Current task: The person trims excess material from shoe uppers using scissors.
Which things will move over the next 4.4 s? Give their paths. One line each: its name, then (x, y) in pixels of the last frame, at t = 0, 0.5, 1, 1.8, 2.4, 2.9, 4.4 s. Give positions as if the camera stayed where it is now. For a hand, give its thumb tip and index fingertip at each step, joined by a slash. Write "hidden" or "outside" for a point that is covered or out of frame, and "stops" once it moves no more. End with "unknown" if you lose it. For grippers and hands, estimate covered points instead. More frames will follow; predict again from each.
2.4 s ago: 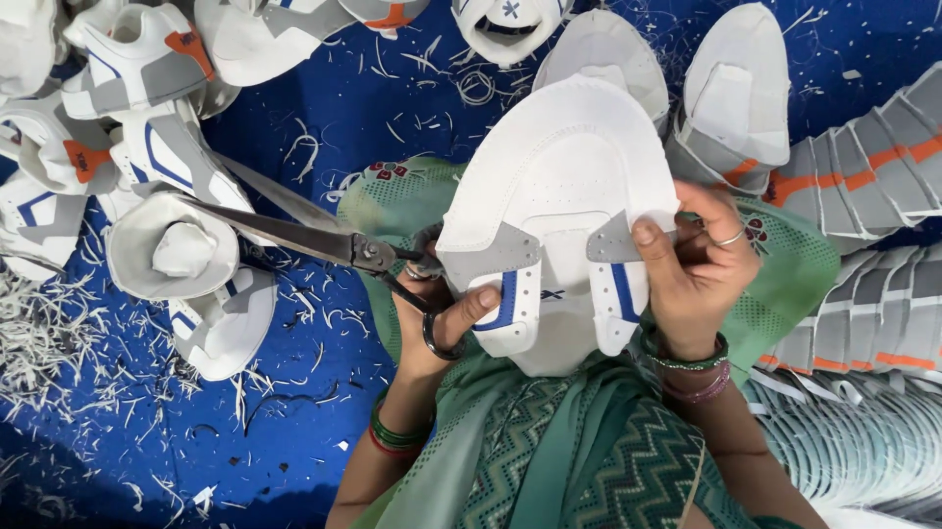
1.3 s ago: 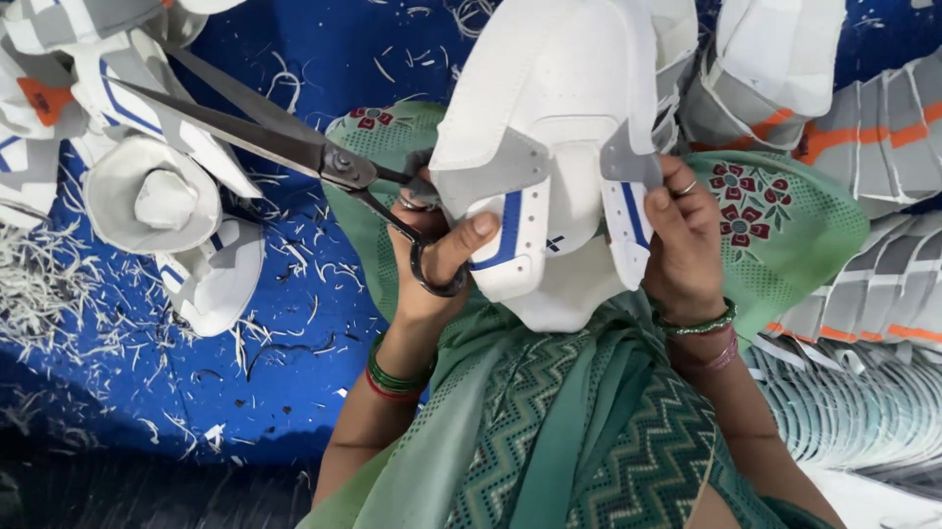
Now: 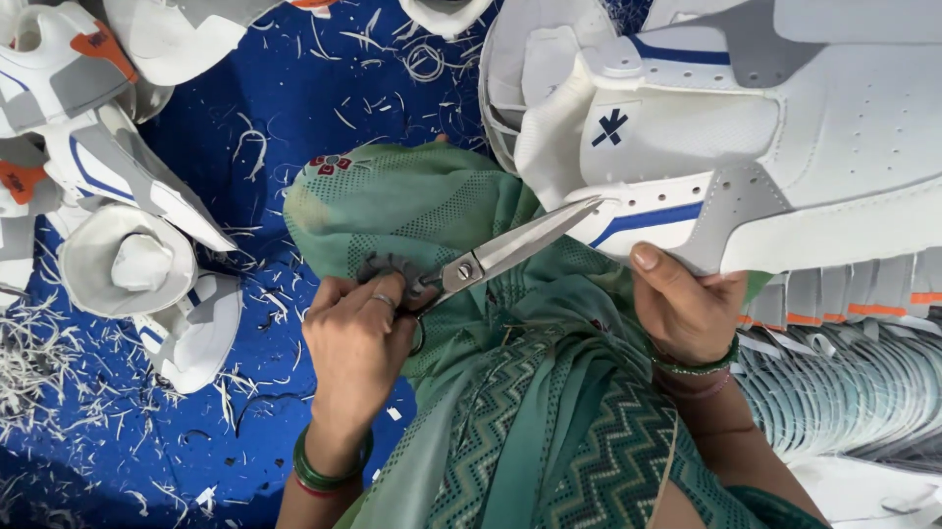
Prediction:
large metal scissors: (465, 270) (447, 274) (436, 274) (466, 276) (463, 280) (439, 270) (360, 218)
white shoe upper with blue stripes: (736, 140) (709, 141) (702, 141) (741, 150) (744, 154) (734, 155) (548, 175)
left hand: (408, 313)/(402, 291) (377, 302)/(377, 272) (363, 299)/(362, 263) (403, 319)/(403, 285) (400, 330)/(403, 284) (369, 311)/(365, 282) (456, 256)/(437, 253)
right hand: (643, 255)/(669, 224) (637, 264)/(656, 230) (630, 263)/(649, 228) (634, 253)/(638, 236) (633, 256)/(653, 227) (618, 260)/(638, 229) (663, 180)/(619, 136)

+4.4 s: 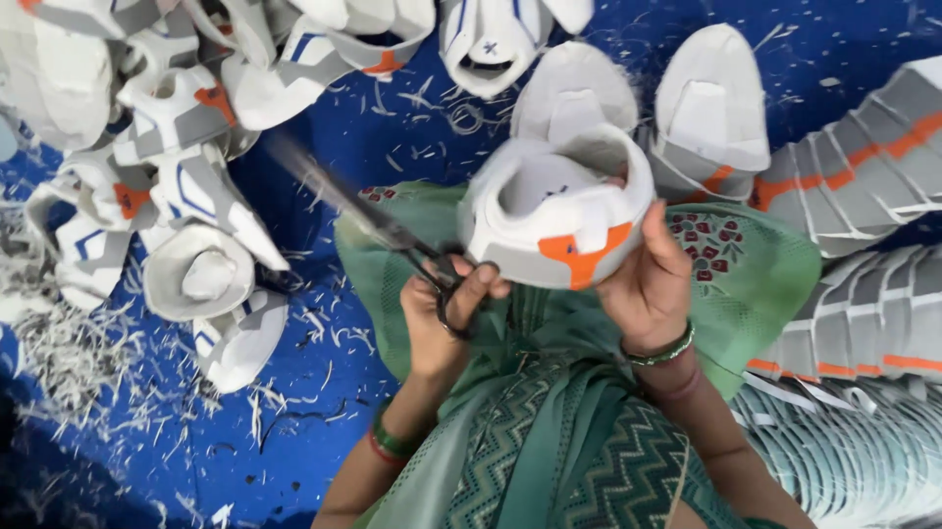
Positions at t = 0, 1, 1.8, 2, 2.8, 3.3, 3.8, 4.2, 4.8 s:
large metal scissors: (400, 240) (502, 192) (411, 234) (354, 247) (327, 209) (329, 251) (332, 268) (329, 245) (334, 241)
white shoe upper with blue stripes: (559, 209) (764, 173) hidden hidden hidden hidden hidden hidden hidden
white shoe upper with blue stripes: (493, 41) (493, 41) (493, 41) (493, 41) (458, 159) (493, 217) (510, 213) (508, 212) (481, 233)
left hand: (478, 276)/(463, 273) (540, 251)/(537, 255) (456, 276)/(450, 277) (416, 272)/(405, 271) (413, 237)/(410, 211) (415, 302)/(433, 262) (429, 306)/(427, 263) (417, 295)/(428, 258) (394, 267)/(417, 248)
right hand: (659, 214)/(621, 178) (735, 314)/(737, 275) (921, 257)/(928, 277) (685, 146)/(690, 138) (486, 193)/(480, 211) (568, 190)/(568, 160) (573, 249)/(582, 224) (568, 248)/(579, 227) (568, 207)/(522, 203)

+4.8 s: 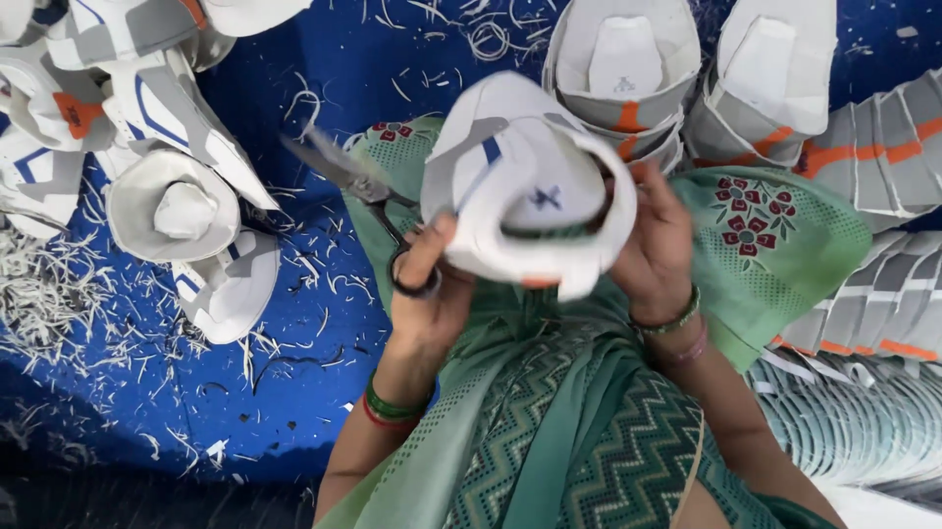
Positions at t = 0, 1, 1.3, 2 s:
large metal scissors: (368, 188) (355, 173) (371, 157) (454, 119)
white shoe upper with blue stripes: (527, 184) (525, 173) (536, 170) outside
left hand: (440, 225)/(463, 202) (457, 220)/(449, 198) (465, 209)/(450, 212) (517, 182)/(511, 181)
right hand: (647, 166)/(588, 155) (579, 288)/(560, 265) (599, 286)/(581, 258) outside

